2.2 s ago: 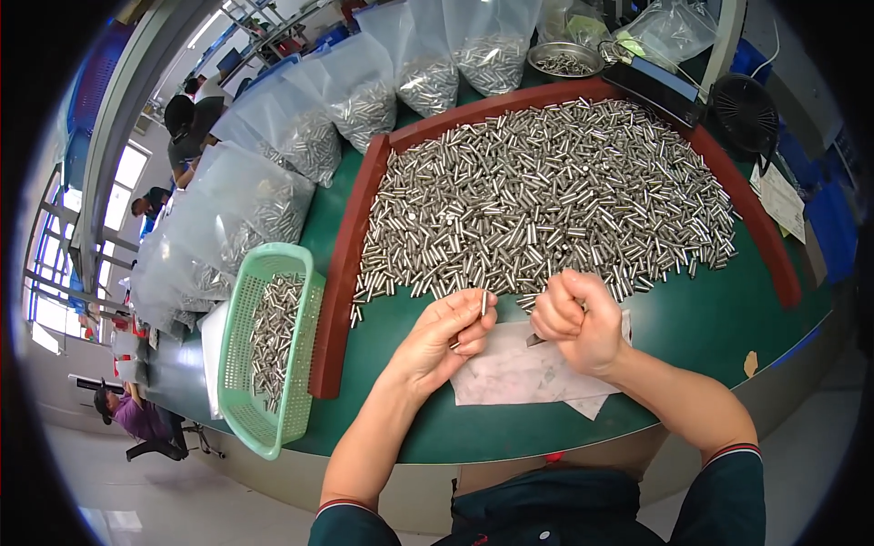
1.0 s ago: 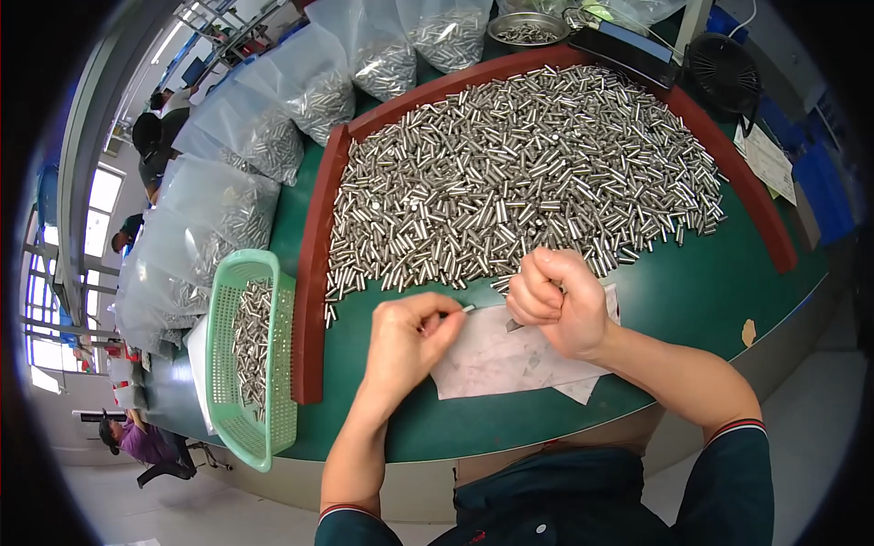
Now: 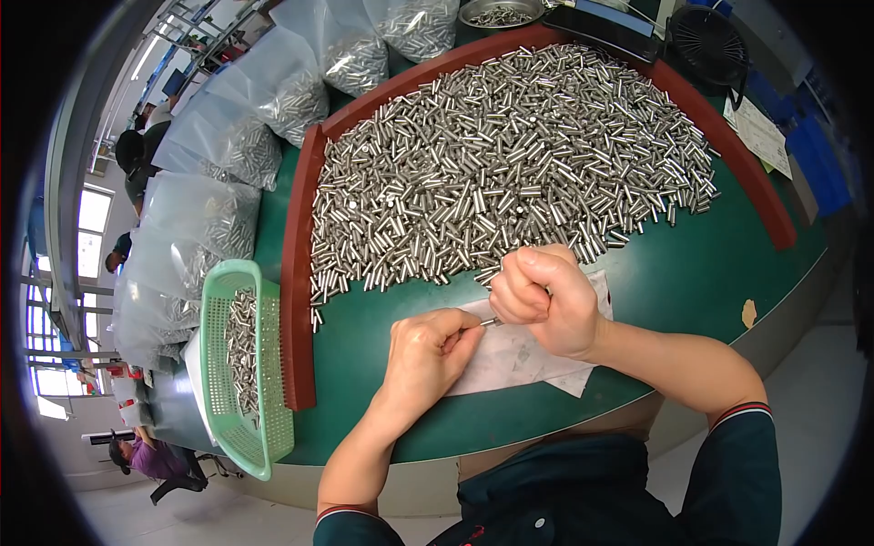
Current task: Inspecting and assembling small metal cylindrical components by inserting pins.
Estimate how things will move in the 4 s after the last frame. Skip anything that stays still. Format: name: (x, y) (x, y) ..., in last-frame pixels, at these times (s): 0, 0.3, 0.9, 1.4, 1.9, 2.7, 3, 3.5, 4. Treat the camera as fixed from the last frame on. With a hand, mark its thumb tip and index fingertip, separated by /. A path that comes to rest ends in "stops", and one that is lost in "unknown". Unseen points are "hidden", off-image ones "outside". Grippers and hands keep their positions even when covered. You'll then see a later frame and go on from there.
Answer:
small silver metal cylinder: (488, 322) (487, 323) (451, 313) hidden hidden hidden hidden hidden hidden
left hand: (472, 332)/(468, 329) (472, 333)/(468, 330) (439, 319)/(438, 314) (382, 269)/(406, 276) (257, 289)/(221, 277) (351, 277)/(342, 273) (393, 291)/(383, 286) (482, 330)/(481, 324) (479, 328)/(478, 324)

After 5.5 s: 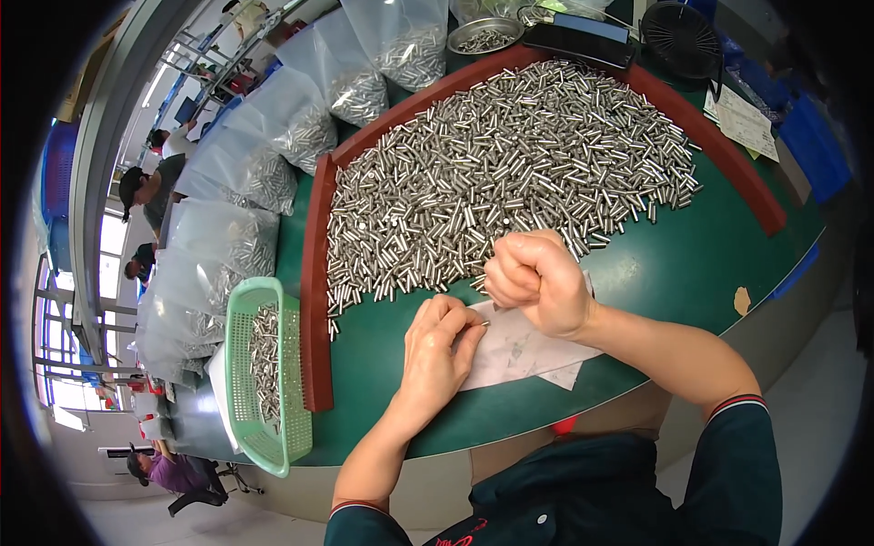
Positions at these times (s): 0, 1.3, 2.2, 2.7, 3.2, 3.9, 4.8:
small dark metal blade tool: (500, 306) (501, 312) (493, 313) (494, 323) (491, 322) hidden (489, 326)
small silver metal cylinder: hidden hidden (494, 328) (492, 328) (490, 328) hidden (433, 301)
left hand: (473, 330)/(470, 324) (399, 304)/(397, 289) (484, 335)/(478, 331) (479, 337)/(473, 333) (479, 336)/(472, 332) (480, 334)/(474, 334) (423, 297)/(440, 288)
right hand: (507, 240)/(537, 286) (521, 246)/(551, 286) (525, 245)/(555, 290) (509, 264)/(538, 304) (504, 263)/(535, 307) (484, 293)/(512, 324) (497, 267)/(531, 305)

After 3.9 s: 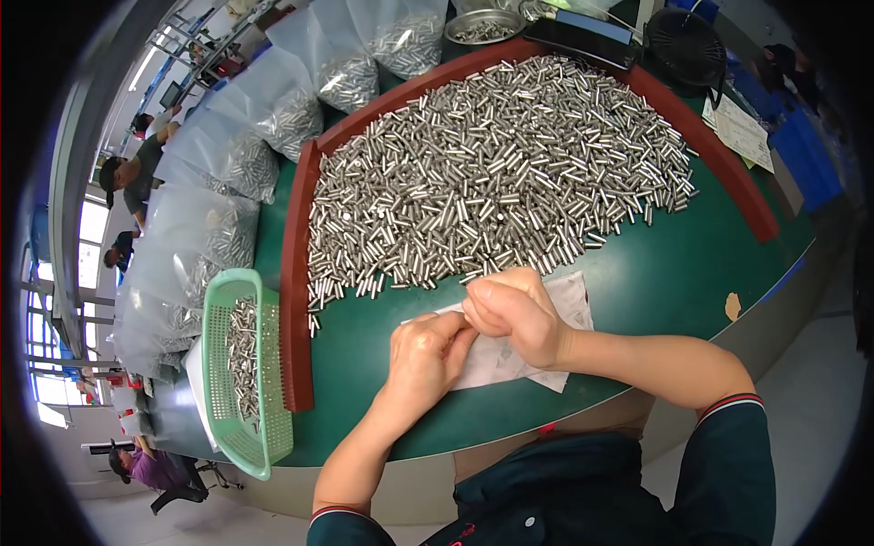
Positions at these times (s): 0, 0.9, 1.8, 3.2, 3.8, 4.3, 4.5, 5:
small silver metal cylinder: hidden hidden hidden (477, 329) (472, 328) (421, 297) hidden hidden
left hand: (469, 331)/(463, 331) (410, 292)/(428, 283) (407, 289)/(397, 288) (463, 336)/(458, 336) (462, 336)/(456, 335) (400, 292)/(423, 292) (335, 271)/(355, 293) (389, 287)/(383, 286)
right hand: (479, 290)/(507, 323) (493, 264)/(527, 304) (496, 264)/(527, 302) (497, 267)/(527, 310) (480, 291)/(514, 326) (487, 278)/(522, 314) (490, 277)/(524, 312) (499, 272)/(527, 312)

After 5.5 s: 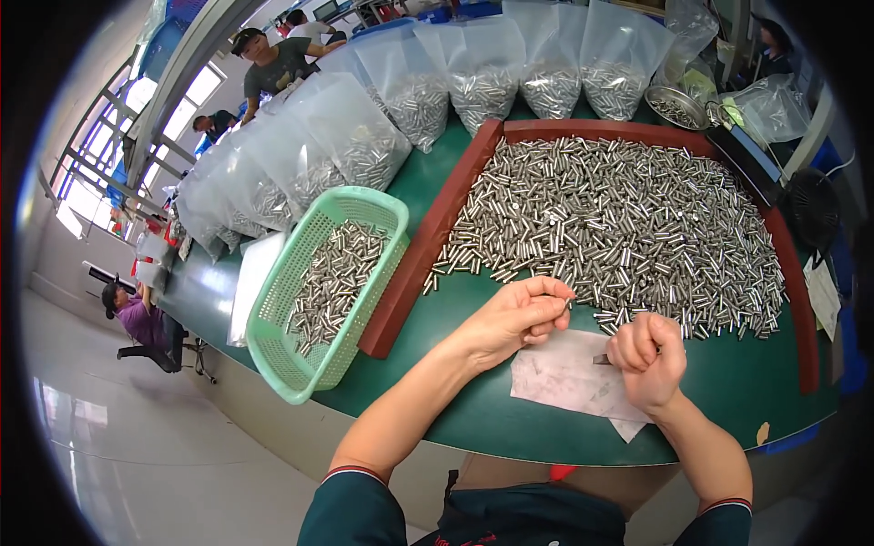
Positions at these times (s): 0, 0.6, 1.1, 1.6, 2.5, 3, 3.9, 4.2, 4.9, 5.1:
small dark metal blade tool: (601, 359) (608, 356) (619, 363) (620, 359) (615, 356) (613, 356) (610, 356) (612, 357) stops
small silver metal cylinder: (569, 303) (586, 363) (588, 363) (586, 362) (563, 311) hidden hidden hidden hidden hidden
small silver metal cylinder: hidden hidden hidden hidden hidden hidden (565, 312) (562, 313) (583, 359) (587, 360)
left hand: (560, 299)/(562, 303) (580, 369)/(577, 362) (574, 367)/(572, 363) (574, 366)/(573, 361) (550, 299)/(565, 305) (510, 286)/(488, 288) (554, 315)/(565, 314) (558, 316)/(564, 314) (575, 365)/(576, 357) (575, 363)/(570, 361)

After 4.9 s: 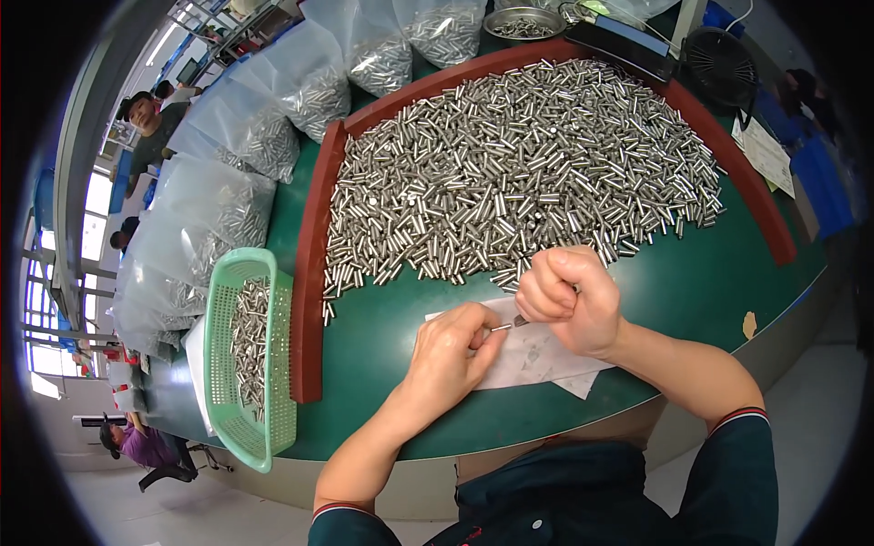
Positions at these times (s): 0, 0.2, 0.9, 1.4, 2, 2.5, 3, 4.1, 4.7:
small silver metal cylinder: (501, 328) (505, 326) (504, 326) (502, 329) (460, 296) (425, 283) hidden hidden hidden
left hand: (495, 336)/(491, 328) (494, 334)/(487, 335) (493, 333)/(486, 333) (493, 335)/(484, 337) (450, 301)/(459, 295) (401, 269)/(430, 279) (416, 284)/(414, 270) (490, 336)/(486, 329) (491, 334)/(487, 332)

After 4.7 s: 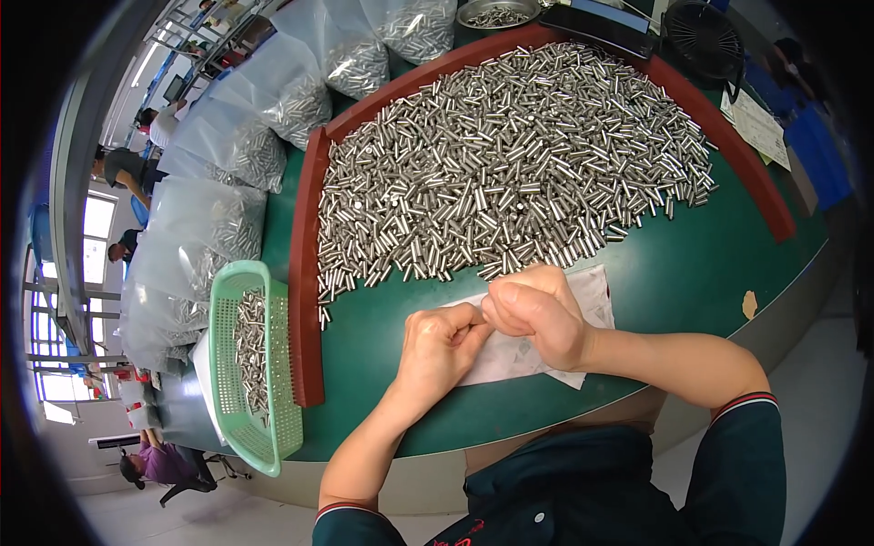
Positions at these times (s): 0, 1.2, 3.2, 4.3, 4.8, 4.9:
left hand: (483, 328)/(479, 326) (389, 273)/(416, 284) (493, 326)/(482, 321) (485, 327)/(476, 324) stops
right hand: (499, 287)/(535, 324) (515, 255)/(549, 299) (535, 244)/(561, 292) unknown

